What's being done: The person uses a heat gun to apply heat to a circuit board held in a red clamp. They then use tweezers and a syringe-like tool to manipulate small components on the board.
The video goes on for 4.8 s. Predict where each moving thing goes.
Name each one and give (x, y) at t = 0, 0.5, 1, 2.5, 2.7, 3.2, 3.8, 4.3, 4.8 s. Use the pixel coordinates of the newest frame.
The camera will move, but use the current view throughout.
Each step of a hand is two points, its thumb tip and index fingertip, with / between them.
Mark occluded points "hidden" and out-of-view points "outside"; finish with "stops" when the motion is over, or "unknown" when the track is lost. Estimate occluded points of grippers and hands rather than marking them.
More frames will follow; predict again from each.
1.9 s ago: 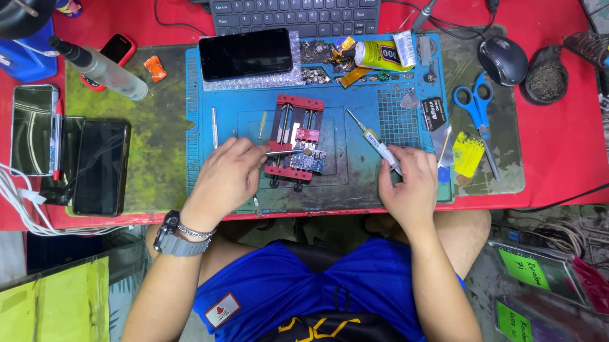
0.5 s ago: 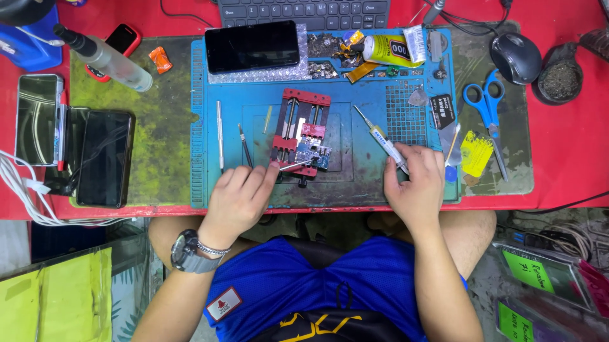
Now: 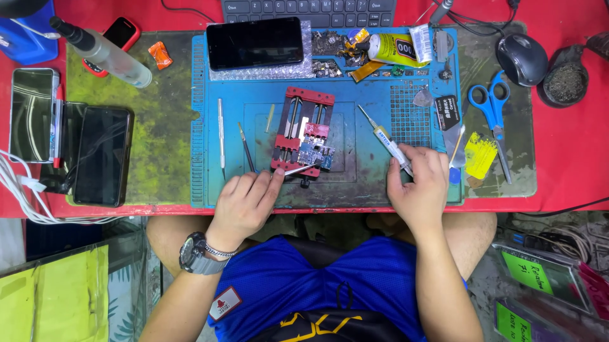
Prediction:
metal tweezers: (293, 171) (291, 170) (291, 169) (288, 132) (289, 132) (286, 129) (283, 134) (306, 157) (303, 156)
left hand: (274, 189)/(281, 174) (273, 189)/(281, 173) (273, 186)/(281, 172) (269, 136)/(278, 132) (271, 134)/(279, 131) (272, 133)/(276, 128) (275, 141)/(280, 135) (282, 161)/(291, 159) (279, 161)/(289, 158)

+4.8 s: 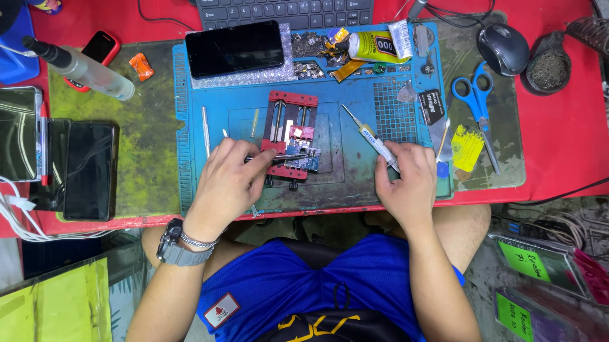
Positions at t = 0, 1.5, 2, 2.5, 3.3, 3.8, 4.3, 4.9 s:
metal tweezers: (287, 158) (285, 159) (285, 159) (283, 159) (278, 153) (275, 145) (270, 145) (84, 188)
left hand: (263, 164)/(273, 161) (265, 167)/(272, 160) (266, 164)/(272, 159) (265, 167)/(272, 161) (261, 163)/(269, 155) (260, 154)/(265, 147) (255, 155)/(257, 147) (110, 203)/(83, 218)

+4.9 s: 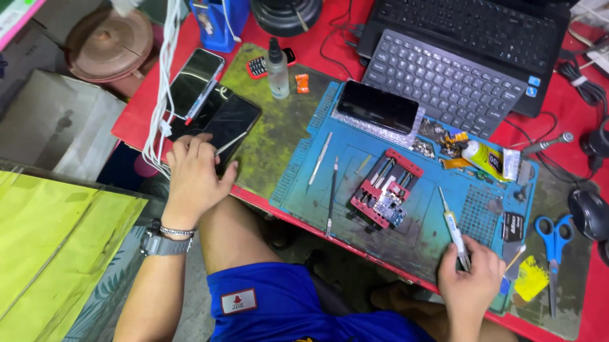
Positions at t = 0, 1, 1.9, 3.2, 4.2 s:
metal tweezers: (228, 145) (246, 166) (430, 282) (490, 245) (422, 221)
white flux syringe: (454, 231) (453, 233) (461, 202) stops
left hand: (236, 166)/(213, 166) (238, 176)/(234, 184) (353, 287)/(357, 283) (313, 174)/(318, 163) (320, 175)/(320, 167)
right hand: (455, 247)/(465, 238) (452, 249)/(465, 239) (429, 279)/(417, 284) (494, 275)/(505, 267) (432, 238)/(428, 228)

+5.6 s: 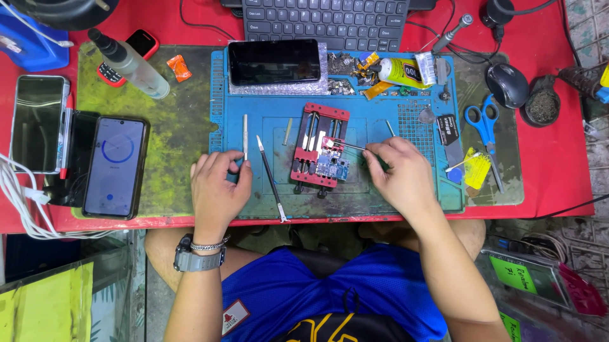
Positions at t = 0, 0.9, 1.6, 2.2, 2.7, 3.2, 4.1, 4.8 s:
metal tweezers: (353, 146) (356, 147) (354, 148) (386, 139) (406, 159) (418, 165) stops
clear spray bottle with black nozzle: (135, 68) (135, 68) (135, 68) (135, 68) (135, 68) (132, 70) (285, 188) (258, 240)
left hand: (246, 162)/(243, 158) (246, 163)/(244, 159) (246, 162)/(244, 158) (246, 162)/(244, 158) (247, 165)/(244, 160) (163, 84)/(102, 82) (293, 200)/(291, 145) (282, 235)/(273, 193)
right hand: (366, 154)/(367, 150) (369, 155)/(370, 152) (367, 156)/(367, 155) (400, 155)/(394, 148) (419, 173)/(422, 164) (445, 177)/(452, 173) (443, 173)/(450, 168) (483, 172)/(477, 157)

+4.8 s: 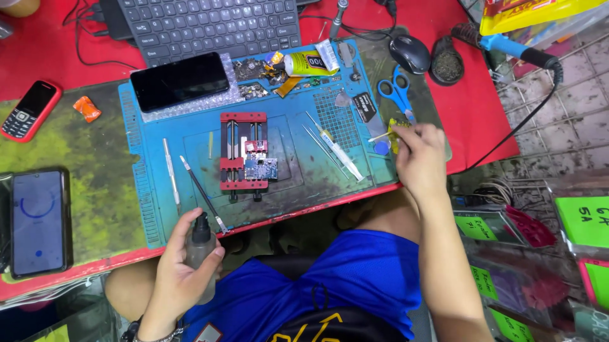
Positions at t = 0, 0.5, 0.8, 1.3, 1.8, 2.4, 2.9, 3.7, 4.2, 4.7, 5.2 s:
clear spray bottle with black nozzle: (201, 258) (227, 218) (230, 219) (235, 221) (240, 223) hidden hidden hidden hidden hidden hidden
wooden cotton swab: (383, 136) (300, 189) (285, 170) (285, 169) (273, 173) (276, 173) (274, 176) (273, 174) (274, 174) (287, 171) (289, 171)
left hand: (219, 248)/(202, 209) (241, 232)/(240, 179) (235, 193)/(260, 160) (239, 192)/(265, 160) (263, 219)/(258, 164) (239, 202)/(254, 162) (236, 199)/(253, 164) (241, 199)/(256, 161) (244, 202)/(260, 164) (243, 191)/(266, 166) (237, 184)/(257, 161)
right hand: (404, 140)/(394, 128) (316, 187)/(311, 186) (294, 170)/(292, 170) (296, 170)/(292, 168) (287, 170)/(281, 168) (284, 176)/(280, 173) (281, 182)/(278, 181) (280, 178)/(278, 177) (282, 177)/(280, 176) (296, 174)/(293, 171) (297, 174)/(296, 172)

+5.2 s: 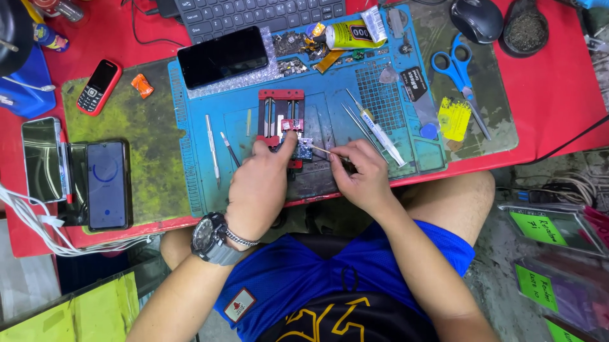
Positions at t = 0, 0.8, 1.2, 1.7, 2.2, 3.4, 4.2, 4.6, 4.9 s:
wooden cotton swab: (324, 150) (321, 151) (322, 152) (317, 154) (307, 151) (301, 149) (305, 150) (309, 151) (307, 155)
left hand: (270, 161)/(292, 138) (268, 167)/(290, 144) (265, 167)/(287, 143) (160, 119)/(106, 90) (172, 109)/(145, 103) (167, 108)/(143, 108) stops
right hand: (332, 154)/(330, 151) (330, 155)/(329, 152) (330, 155)/(329, 152) (330, 156)/(327, 151) (319, 153)/(313, 151) (313, 151)/(309, 146) (317, 153)/(313, 148) (318, 152)/(311, 152) (317, 153)/(311, 153)

